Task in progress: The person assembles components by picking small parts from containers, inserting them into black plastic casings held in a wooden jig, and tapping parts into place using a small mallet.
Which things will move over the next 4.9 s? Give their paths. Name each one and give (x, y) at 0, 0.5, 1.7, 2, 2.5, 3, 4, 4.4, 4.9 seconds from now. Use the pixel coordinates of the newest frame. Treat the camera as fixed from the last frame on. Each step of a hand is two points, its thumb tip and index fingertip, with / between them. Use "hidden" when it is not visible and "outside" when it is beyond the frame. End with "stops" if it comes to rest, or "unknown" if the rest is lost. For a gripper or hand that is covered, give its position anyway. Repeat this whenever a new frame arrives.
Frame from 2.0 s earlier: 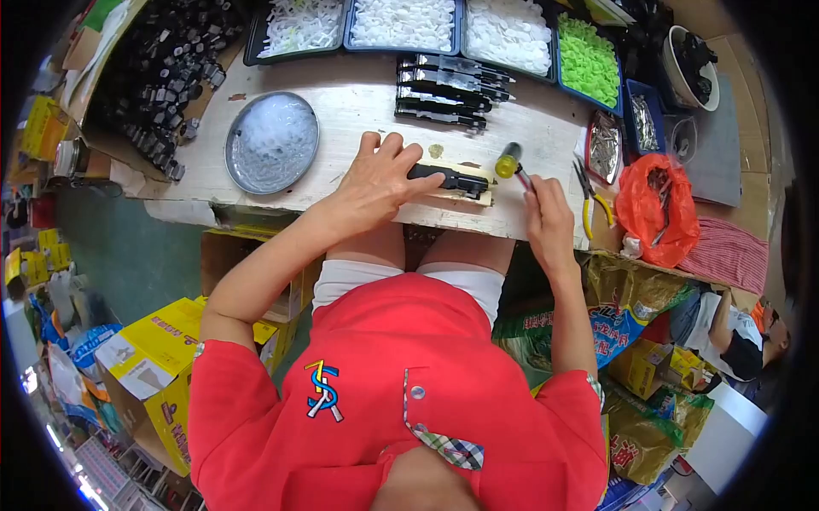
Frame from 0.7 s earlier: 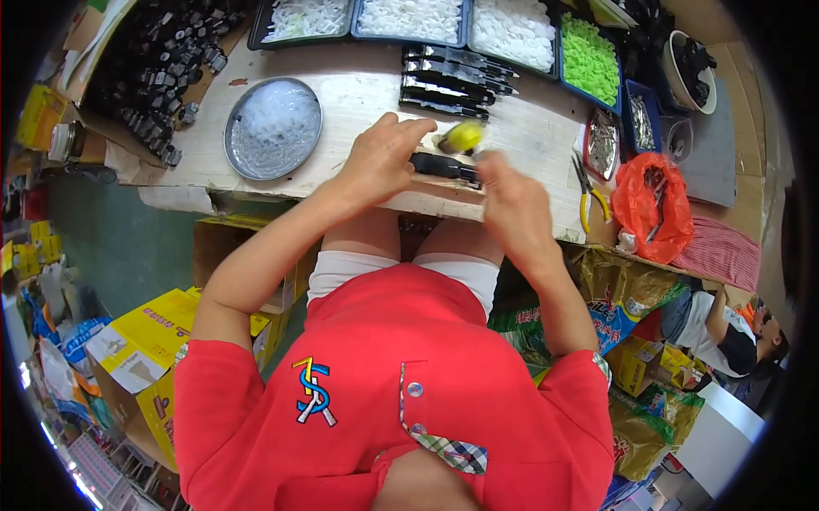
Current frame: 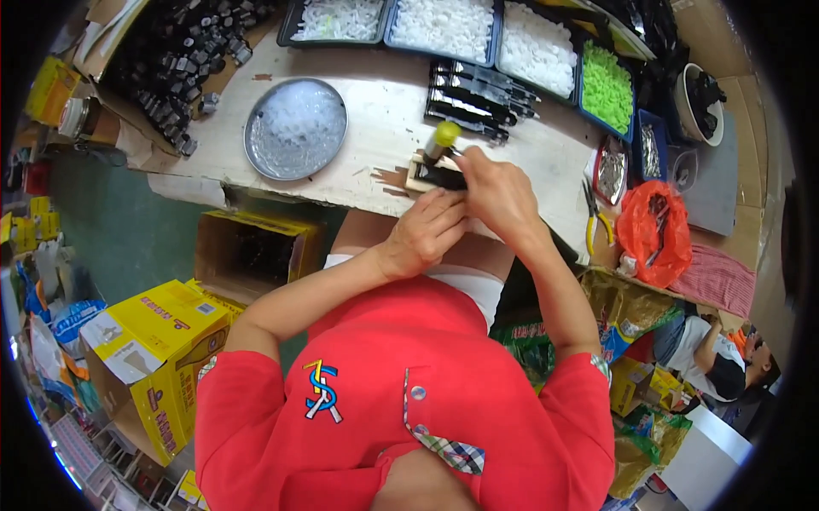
small mallet with yellow and black head: (452, 151) (551, 200) (558, 211) stops
black plastic casing: (448, 179) (464, 153) (459, 136) stops
black plastic casing: hidden hidden hidden hidden (432, 175) (444, 181) (457, 184) stops
small grey cylindrical part: hidden hidden (204, 109) (237, 112) (327, 128) (426, 173) stops
left hand: (454, 234)/(469, 220) (434, 162)/(447, 150) (219, 112)/(206, 107) (228, 130)/(222, 120) (330, 139)/(331, 121) (421, 165)/(416, 156) (444, 28)/(435, 17) (436, 11)/(436, 4) (452, 169)/(457, 152)
right hand: (465, 160)/(470, 161) (565, 189)/(568, 178) (565, 72)/(569, 63) (468, 203)/(461, 173) (451, 173)/(448, 162) (460, 171)/(454, 169) (607, 167)/(605, 162) (607, 168)/(608, 162) (492, 163)/(487, 154)

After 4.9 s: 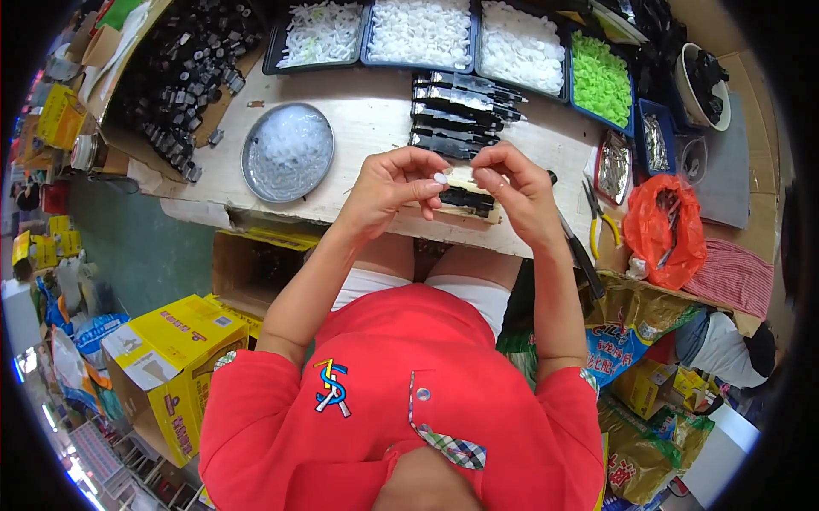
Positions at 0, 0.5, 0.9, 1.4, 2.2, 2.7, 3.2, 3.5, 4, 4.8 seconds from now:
small white plastic gear: (440, 179) (435, 187) (435, 191) (431, 186) hidden hidden (428, 195) (428, 195) hidden hidden
small white plastic gear: hidden hidden hidden hidden hidden hidden hidden (520, 55) (449, 188) (446, 189)
left hand: (438, 184)/(445, 166) (434, 193)/(436, 153) (434, 196)/(435, 157) (431, 193)/(436, 164) (425, 191)/(430, 174) (429, 191)/(427, 178) (496, 59)/(500, 56) (519, 61)/(514, 59) (447, 191)/(455, 180) (437, 195)/(438, 176)
right hand: (481, 174)/(476, 166) (451, 180)/(445, 174) (450, 184)/(443, 178) (450, 185)/(447, 177) (446, 194)/(444, 190) (465, 180)/(469, 172) (523, 180)/(529, 179) (530, 170)/(533, 167) (463, 172)/(463, 175) (461, 195)/(460, 187)

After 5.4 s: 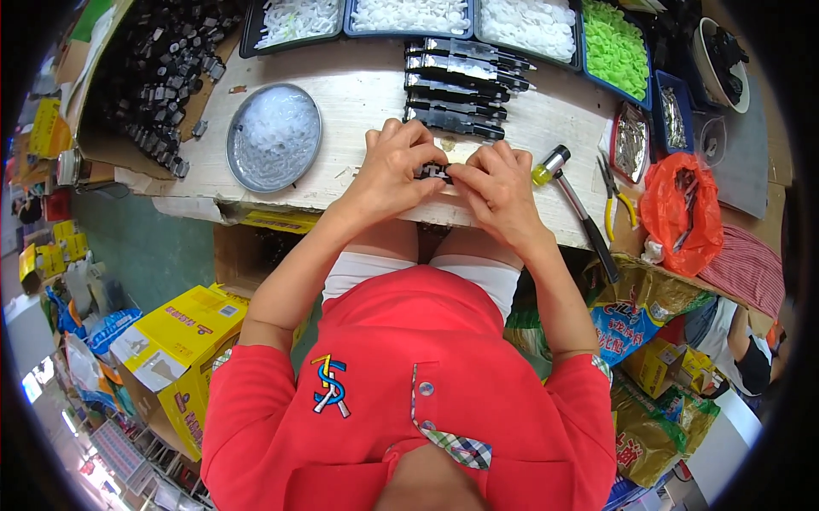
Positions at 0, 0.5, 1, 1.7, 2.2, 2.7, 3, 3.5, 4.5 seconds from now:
small green plastic gear: hidden hidden hidden (457, 178) (457, 192) (457, 207) (454, 229) (453, 178) (446, 171)
left hand: (437, 186)/(440, 166) (561, 103)/(558, 92) (601, 53)/(601, 46) (454, 180)/(464, 171) (444, 189)/(455, 189) (450, 201)/(455, 207) (451, 219)/(453, 224) (438, 174)/(452, 174) (436, 183)/(435, 180)
right hand: (464, 185)/(458, 174) (628, 153)/(629, 147) (631, 147)/(627, 143) (494, 172)/(486, 163) (477, 190)/(458, 185) (471, 207)/(466, 199) (466, 228)/(464, 216) (471, 183)/(472, 167) (464, 182)/(466, 180)

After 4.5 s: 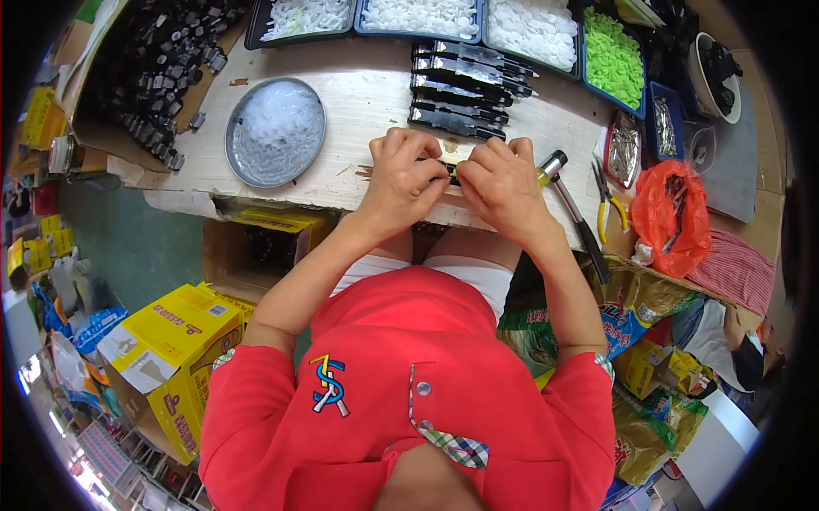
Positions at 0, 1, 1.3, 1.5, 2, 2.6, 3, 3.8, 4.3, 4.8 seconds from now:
white plastic rod: hidden hidden hidden hidden hidden (313, 1) outside (325, 67) (352, 143) (418, 157)
metal spring: hidden hidden hidden hidden hidden hidden hidden (630, 163) (450, 166) (441, 163)
left hand: (439, 182)/(439, 179) (442, 181)/(452, 165) (441, 181)/(448, 174) (441, 184)/(446, 174) (329, 46)/(324, 26) (319, 7)/outside outside (260, 141)/(260, 136) (334, 142)/(340, 131) (403, 149)/(411, 143)
right hand: (467, 181)/(470, 180) (468, 180)/(468, 177) (465, 182)/(465, 178) (464, 183)/(460, 180) (675, 208)/(679, 199) (656, 211)/(658, 196) (655, 214)/(660, 200) (630, 168)/(636, 158) (466, 174)/(468, 158) (467, 174)/(463, 163)

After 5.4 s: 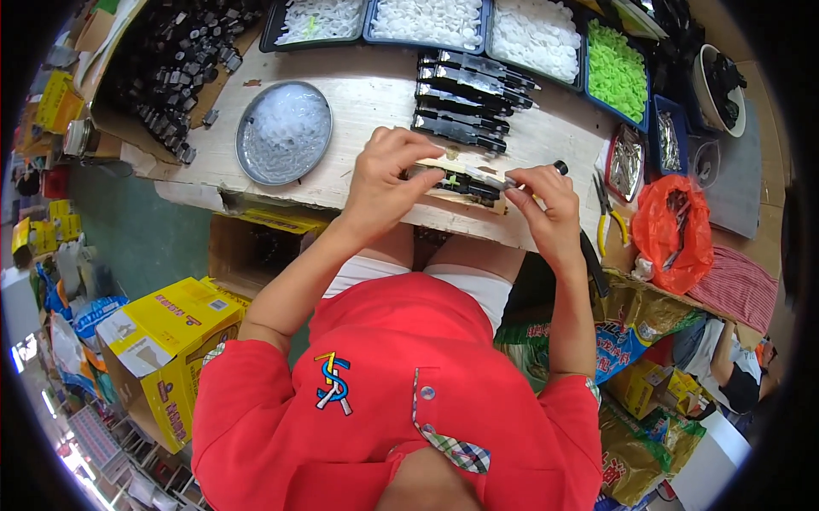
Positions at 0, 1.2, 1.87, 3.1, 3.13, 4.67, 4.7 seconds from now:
small mallet with yellow and black head: (585, 243) (585, 243) (585, 243) (585, 243) (585, 243) (511, 200) (517, 200)
black plastic casing cover: hidden hidden hidden (501, 150) (499, 155) (459, 180) (461, 181)
white plastic rod: (448, 165) (460, 187) hidden hidden hidden hidden hidden
metal spring: (495, 180) (475, 189) hidden hidden hidden hidden hidden
left hand: (437, 173)/(440, 151) (449, 190)/(446, 189) (441, 193)/(439, 191) (463, 189)/(470, 152) (459, 191)/(467, 157) (425, 189)/(452, 180) (427, 191)/(453, 181)
right hand: (509, 193)/(510, 180) (502, 207)/(491, 193) (501, 207)/(484, 198) (485, 166)/(484, 160) (482, 171)/(478, 167) (516, 217)/(519, 195) (518, 216)/(524, 192)

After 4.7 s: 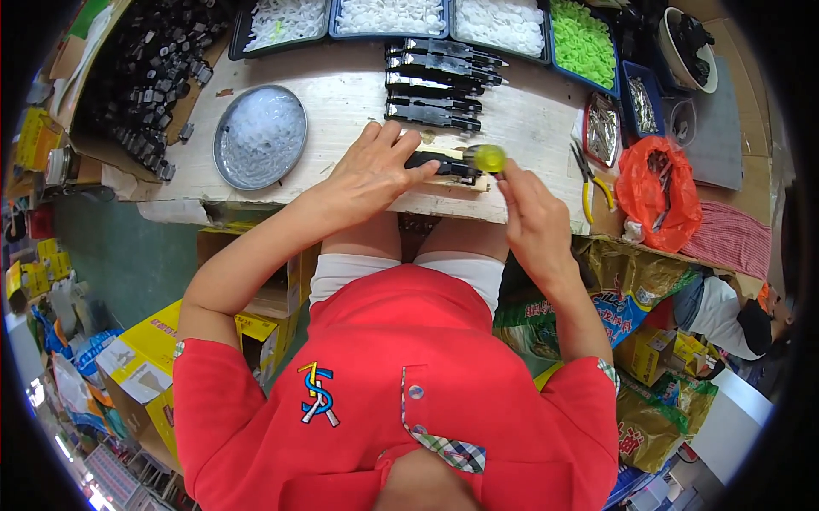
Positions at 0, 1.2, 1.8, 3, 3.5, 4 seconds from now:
small mallet with yellow and black head: (499, 175) (449, 111) (475, 144) (535, 162) stops
black plastic casing: (440, 166) (429, 165) (431, 166) (443, 125) (431, 116) (431, 116)
black plastic casing cover: (440, 164) (429, 162) (431, 164) (442, 123) (431, 114) (431, 114)
left hand: (408, 177)/(432, 165) (429, 205)/(440, 181) (446, 235)/(458, 217) (418, 117)/(430, 103) (195, 150)/(188, 142) (216, 134)/(202, 122)
right hand: (502, 191)/(504, 167) (445, 126)/(451, 130) (474, 150)/(477, 148) (525, 2)/outside outside outside

